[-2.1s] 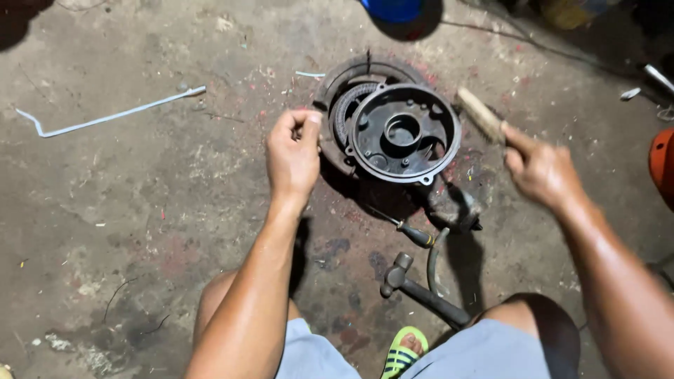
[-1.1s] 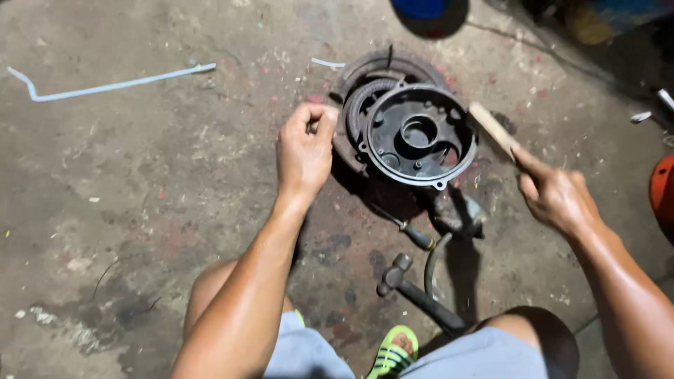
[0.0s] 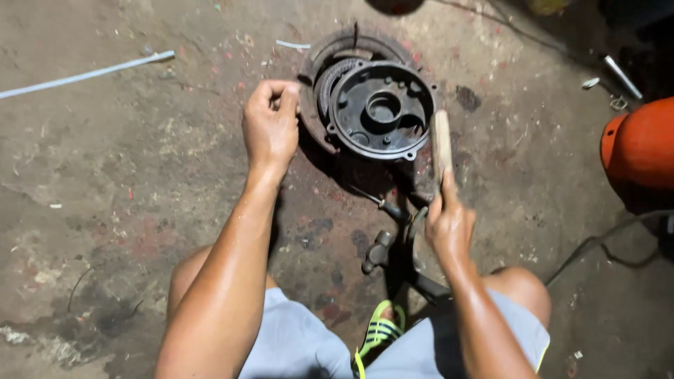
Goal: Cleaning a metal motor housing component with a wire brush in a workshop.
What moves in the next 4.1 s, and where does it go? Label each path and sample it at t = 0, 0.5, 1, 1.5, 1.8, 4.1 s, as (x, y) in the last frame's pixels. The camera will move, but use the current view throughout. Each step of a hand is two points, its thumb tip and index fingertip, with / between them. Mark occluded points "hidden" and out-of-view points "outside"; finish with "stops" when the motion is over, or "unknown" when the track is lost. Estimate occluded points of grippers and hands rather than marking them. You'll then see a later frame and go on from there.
wooden-handled wire brush: (442, 158) (439, 88) (438, 95) (403, 119) (401, 126) (392, 107)
left hand: (291, 90)/(296, 91) (300, 89)/(304, 89) (305, 87)/(308, 88) (306, 91)/(308, 91) (308, 106)/(309, 104) outside
right hand: (438, 198)/(444, 165) (445, 130)/(441, 99) (442, 140)/(443, 108) (398, 144)/(399, 132) (388, 155)/(396, 137) (359, 116)/(385, 117)

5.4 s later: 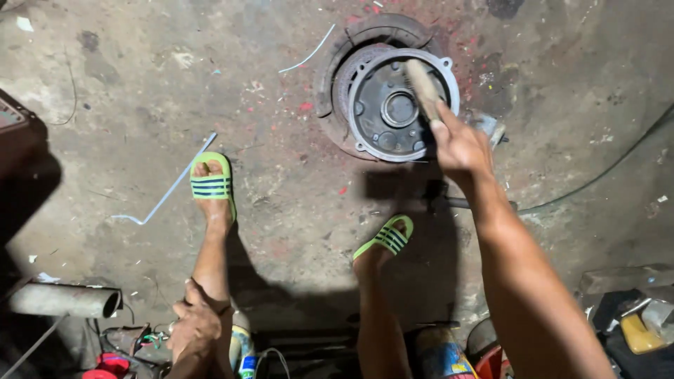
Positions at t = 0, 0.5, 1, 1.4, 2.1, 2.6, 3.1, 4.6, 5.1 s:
wooden-handled wire brush: (429, 97) (366, 145) (373, 96) (380, 101) (381, 85) (435, 153) (413, 150) (477, 107) (442, 129)
left hand: (217, 299)/(200, 276) (194, 298)/(182, 273) (203, 296)/(177, 271) (219, 301)/(181, 275) (203, 300)/(175, 276) (241, 296)/(198, 272) (236, 295)/(191, 273) (243, 293)/(198, 275) (245, 291)/(200, 274)
right hand: (435, 127)/(438, 104) (365, 177)/(378, 161) (363, 115)/(377, 108) (359, 121)/(369, 109) (362, 127)/(379, 110) (457, 188)/(451, 173) (430, 159)/(430, 147) (532, 117)/(520, 116) (473, 115)/(492, 128)

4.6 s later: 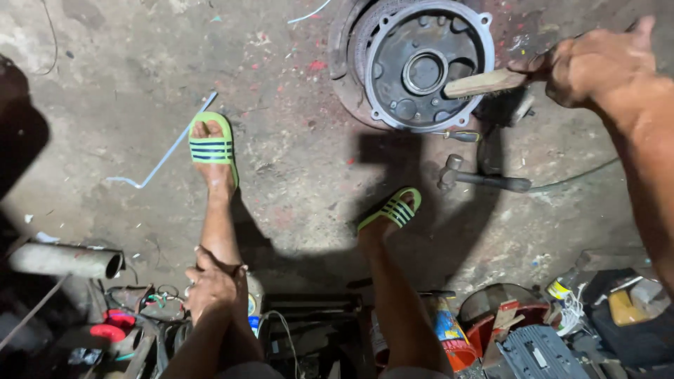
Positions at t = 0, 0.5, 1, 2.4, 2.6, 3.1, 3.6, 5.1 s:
wooden-handled wire brush: (495, 81) (454, 103) (449, 108) (410, 102) (419, 107) (402, 82) (393, 85) (452, 40)
left hand: (239, 270)/(192, 252) (241, 269)/(193, 251) (239, 270)/(192, 252) (239, 266)/(192, 248) (240, 262)/(194, 245) (246, 266)/(199, 247) (214, 127)/(197, 123) (226, 205)/(203, 192)
right hand: (554, 95)/(541, 92) (490, 90)/(508, 105) (497, 122)/(480, 106) (436, 117)/(434, 118) (435, 133)/(432, 117) (396, 135)/(404, 115) (377, 128)/(379, 130) (486, 80)/(470, 51)

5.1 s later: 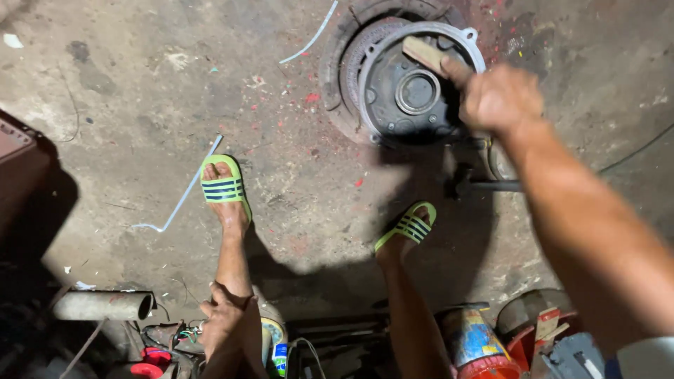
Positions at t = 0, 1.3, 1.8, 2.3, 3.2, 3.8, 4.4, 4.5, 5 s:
wooden-handled wire brush: (435, 61) (341, 328) outside outside outside outside outside outside outside
left hand: (236, 241)/(213, 230) (350, 369)/(358, 370) outside outside outside outside outside outside outside
right hand: (474, 97)/(455, 69) outside unknown

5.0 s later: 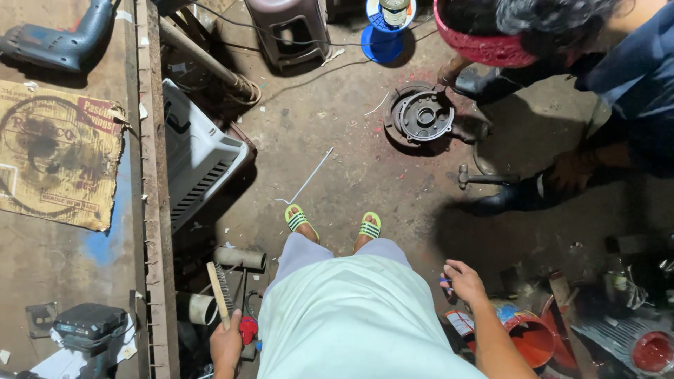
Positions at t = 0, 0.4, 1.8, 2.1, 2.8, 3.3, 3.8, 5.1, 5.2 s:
wooden-handled wire brush: (220, 296) (214, 281) (217, 289) (219, 289) (218, 287) (229, 291) (228, 295) (227, 303) (228, 304)
left hand: (236, 314)/(242, 330) (229, 301)/(233, 318) (233, 307)/(238, 323) (234, 307)/(240, 323) (234, 306)/(237, 317) (244, 309)/(250, 326) (246, 313)/(251, 330) (244, 322)/(249, 333) (244, 323)/(250, 335)
right hand: (448, 268)/(447, 263) (446, 269)/(446, 264) (437, 266)/(436, 261) (434, 267)/(434, 262) (436, 265)/(436, 260) (440, 266)/(439, 261) (437, 263)/(436, 258) (427, 259)/(426, 253) (427, 259)/(426, 254)

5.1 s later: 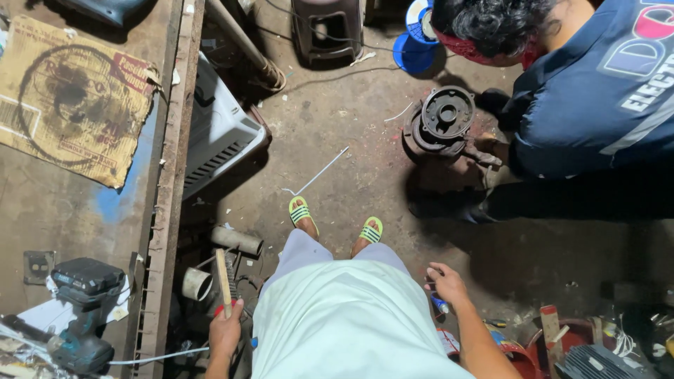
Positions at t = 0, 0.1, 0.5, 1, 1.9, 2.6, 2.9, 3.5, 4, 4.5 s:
wooden-handled wire brush: (224, 282) (225, 283) (230, 281) (229, 276) (234, 310) (209, 311) (226, 312) (230, 315) (237, 320) (237, 323)
left hand: (239, 304)/(241, 315) (239, 304)/(241, 317) (243, 301)/(245, 315) (242, 296)/(242, 311) (250, 327)/(254, 341) (222, 326)/(236, 339) (242, 334)/(246, 333) (245, 333)/(251, 347) (253, 336)/(259, 351) (254, 338)/(261, 352)
right hand: (431, 272)/(430, 267) (431, 273)/(429, 267) (433, 274)/(432, 268) (434, 270)/(434, 264) (443, 267)/(442, 262) (352, 151)/(360, 157) (389, 252)/(382, 251) (374, 263)/(377, 255) (377, 263)/(380, 255) (382, 269)/(384, 259)

